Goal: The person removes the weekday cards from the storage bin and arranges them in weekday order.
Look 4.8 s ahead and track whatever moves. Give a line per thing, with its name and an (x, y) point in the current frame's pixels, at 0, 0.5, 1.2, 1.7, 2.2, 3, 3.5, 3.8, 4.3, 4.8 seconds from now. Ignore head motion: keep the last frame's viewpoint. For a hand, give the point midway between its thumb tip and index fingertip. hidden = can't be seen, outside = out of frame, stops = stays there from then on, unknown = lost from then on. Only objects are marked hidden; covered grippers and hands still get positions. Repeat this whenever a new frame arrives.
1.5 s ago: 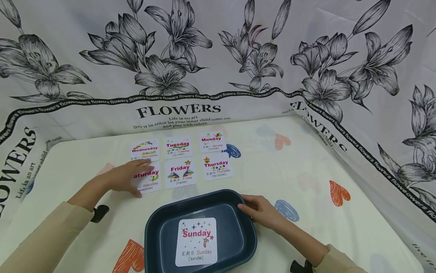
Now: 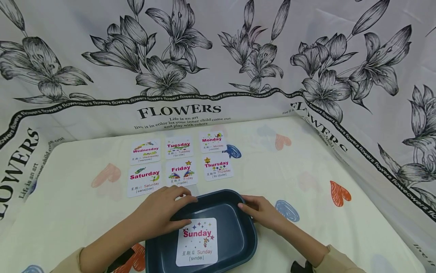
left hand: (189, 213) (192, 224) (198, 240) (202, 246) (203, 250) (203, 255) (203, 257) (203, 257) (204, 252) (204, 250)

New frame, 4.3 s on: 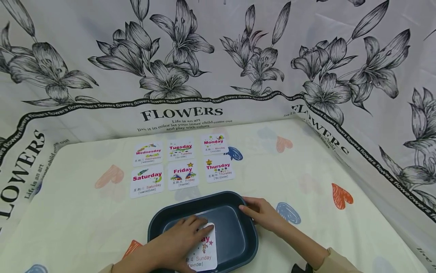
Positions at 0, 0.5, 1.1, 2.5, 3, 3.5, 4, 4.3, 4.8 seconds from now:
white Sunday flashcard: (200, 247) (200, 247) (198, 249) (185, 238) (178, 221) (164, 197) (151, 200) (151, 212) (153, 219)
left hand: (205, 253) (205, 251) (203, 261) (194, 248) (183, 228) (165, 201) (151, 206) (155, 218) (160, 224)

